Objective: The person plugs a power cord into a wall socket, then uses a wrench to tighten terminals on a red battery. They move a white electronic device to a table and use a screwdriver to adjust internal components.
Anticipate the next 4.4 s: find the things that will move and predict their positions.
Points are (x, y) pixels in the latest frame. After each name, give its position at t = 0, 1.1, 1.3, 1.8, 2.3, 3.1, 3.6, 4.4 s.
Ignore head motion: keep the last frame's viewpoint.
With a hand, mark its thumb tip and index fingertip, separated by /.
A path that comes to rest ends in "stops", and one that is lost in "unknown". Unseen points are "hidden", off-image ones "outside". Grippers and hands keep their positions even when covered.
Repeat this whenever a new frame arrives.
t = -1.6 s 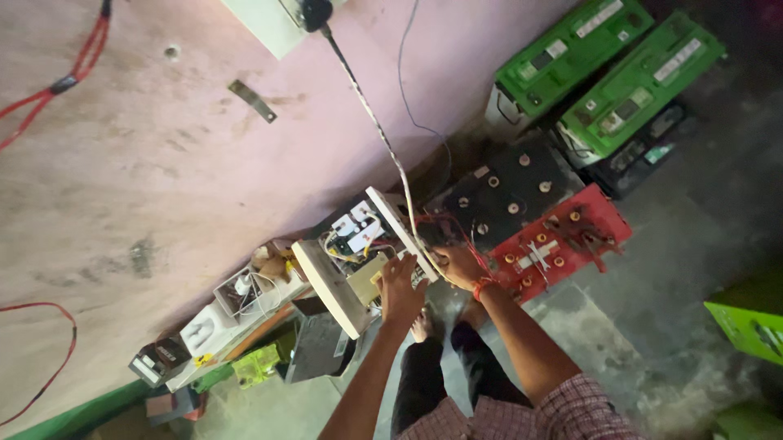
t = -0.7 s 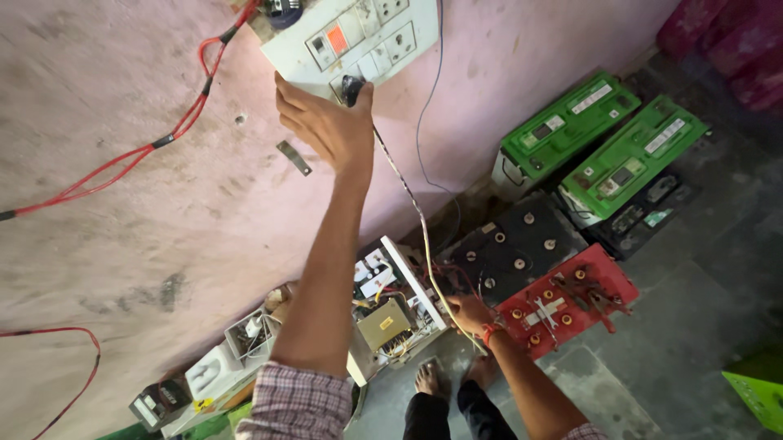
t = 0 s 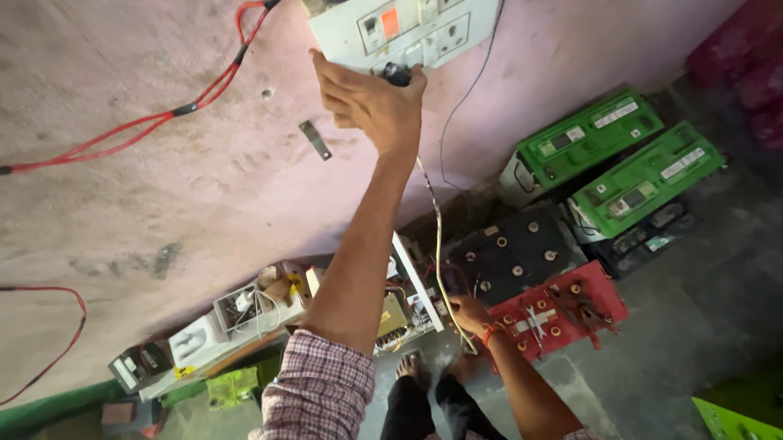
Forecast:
left hand: (419, 69)/(312, 55) (423, 72)/(317, 53) (411, 77)/(316, 50) (408, 78)/(315, 48) (394, 176)/(351, 153) (442, 333)/(429, 297) (440, 335)/(428, 300) (412, 158)/(393, 154)
right hand: (447, 308)/(438, 301) (450, 312)/(439, 303) (450, 312)/(437, 300) (452, 313)/(438, 299) (446, 312)/(432, 293) (446, 320)/(438, 301) (442, 321)/(438, 303) (548, 209)/(571, 183)

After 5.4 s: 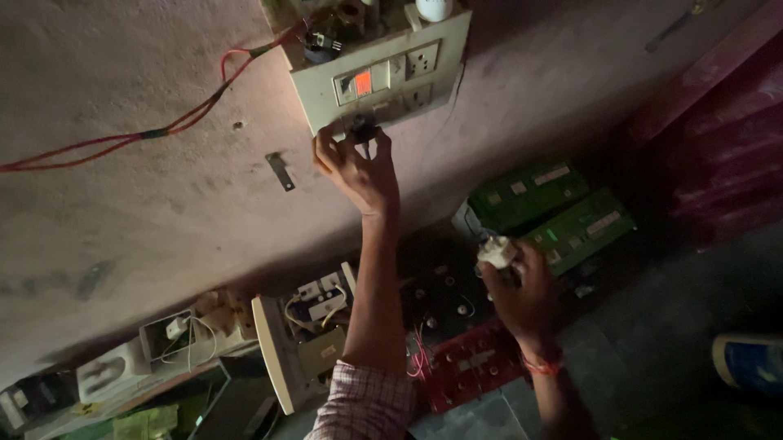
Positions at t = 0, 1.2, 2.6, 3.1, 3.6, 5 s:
black plug with power cord: (362, 130) (362, 269) (342, 297) (416, 349) (381, 369) hidden
white plug with thin wire: (495, 252) (370, 137) (365, 130) (365, 130) hidden hidden
left hand: (378, 136)/(360, 131) (376, 276)/(340, 263) (332, 308)/(298, 298) (302, 358)/(286, 347) (297, 351)/(283, 350) outside
right hand: (484, 265)/(503, 242) (356, 150)/(379, 124) (359, 177)/(392, 149) (402, 347)/(398, 339) (418, 348)/(417, 345) (444, 439)/(436, 436)

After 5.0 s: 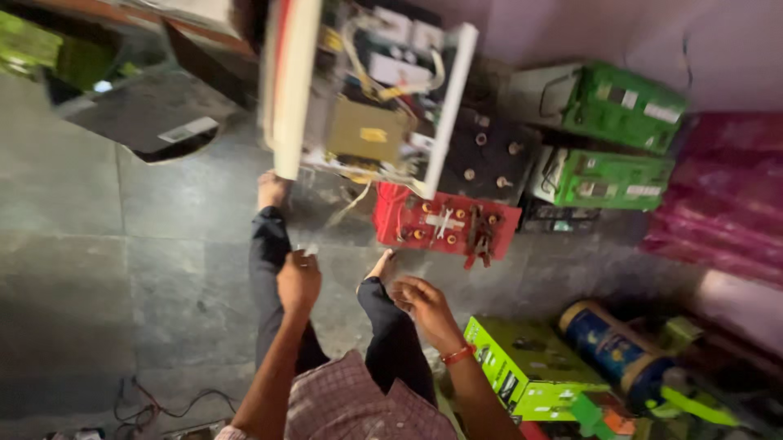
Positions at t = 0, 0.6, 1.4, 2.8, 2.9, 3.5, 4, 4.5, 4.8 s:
silver open-ended wrench: (444, 224) (444, 224) (450, 225) (407, 247) (407, 247) (405, 243) (402, 243) (413, 252) (407, 250)
left hand: (311, 253)/(305, 250) (375, 235)/(369, 242) (401, 222)/(397, 222) (398, 237)/(396, 235) (398, 237)/(395, 235) (402, 237)/(396, 235) stops
right hand: (408, 288)/(398, 278) (448, 235)/(448, 237) (443, 230)/(448, 232) (410, 250)/(411, 251) (409, 251)/(411, 252) (401, 250)/(400, 250) (396, 246)/(400, 244) (413, 261)/(413, 258) (407, 254)/(408, 252)

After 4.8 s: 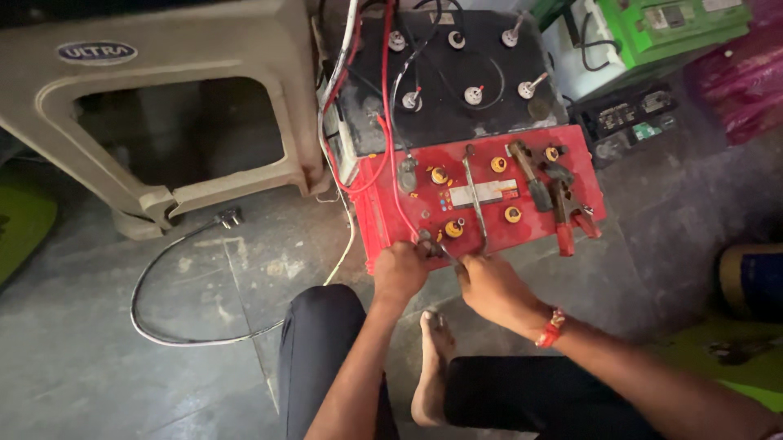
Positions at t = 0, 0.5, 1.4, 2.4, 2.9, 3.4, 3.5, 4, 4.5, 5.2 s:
silver open-ended wrench: (454, 259) (448, 257) (441, 270) (442, 266) (450, 279) (446, 266) (442, 280) (438, 283) (439, 284) (448, 277)
right hand: (459, 266)/(458, 265) (457, 280)/(463, 291) (439, 290)/(442, 281) (443, 287)/(437, 280) (448, 284)/(453, 280) (453, 284)/(462, 287) (440, 286)/(444, 281) (436, 285)/(432, 280) (437, 285)/(443, 288) (449, 284)/(458, 284)

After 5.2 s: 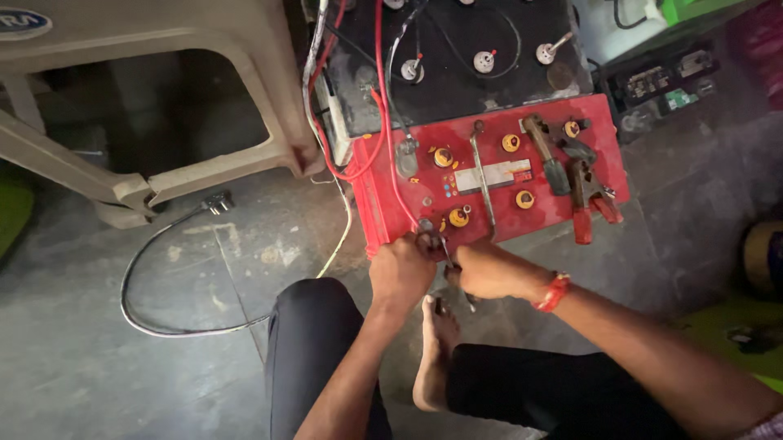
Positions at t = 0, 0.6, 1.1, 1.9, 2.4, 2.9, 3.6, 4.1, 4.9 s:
silver open-ended wrench: (453, 269) (445, 275) (448, 272) (456, 264) (513, 187) (506, 196) stops
right hand: (453, 276)/(464, 275) (448, 282)/(458, 282) (447, 280)/(455, 279) (452, 269)/(465, 272) (509, 196)/(518, 181) (453, 243)/(439, 236) (447, 246)/(442, 234) (448, 245)/(447, 232) (447, 247)/(440, 234)

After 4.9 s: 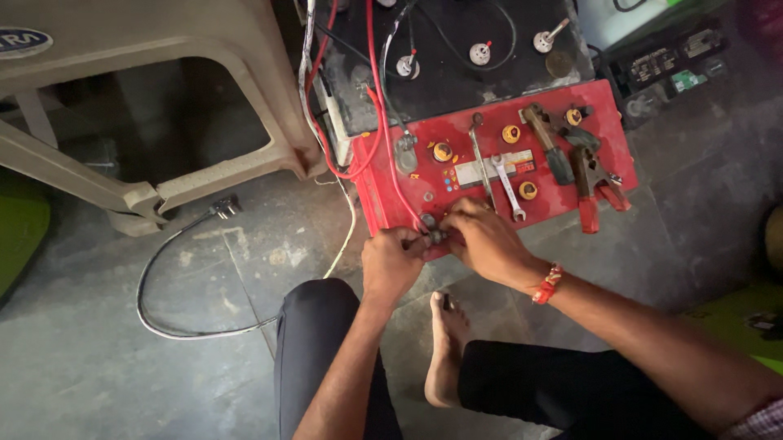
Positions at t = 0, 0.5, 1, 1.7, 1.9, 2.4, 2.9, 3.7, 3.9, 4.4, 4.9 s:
right hand: (450, 243)/(443, 229) (449, 243)/(442, 232) (461, 242)/(449, 231) (483, 259)/(454, 245) (483, 248)/(455, 227) (485, 261)/(456, 235) (485, 265)/(458, 230) (477, 264)/(450, 227) (485, 279)/(458, 256) (464, 239)/(451, 228) (460, 240)/(451, 229)

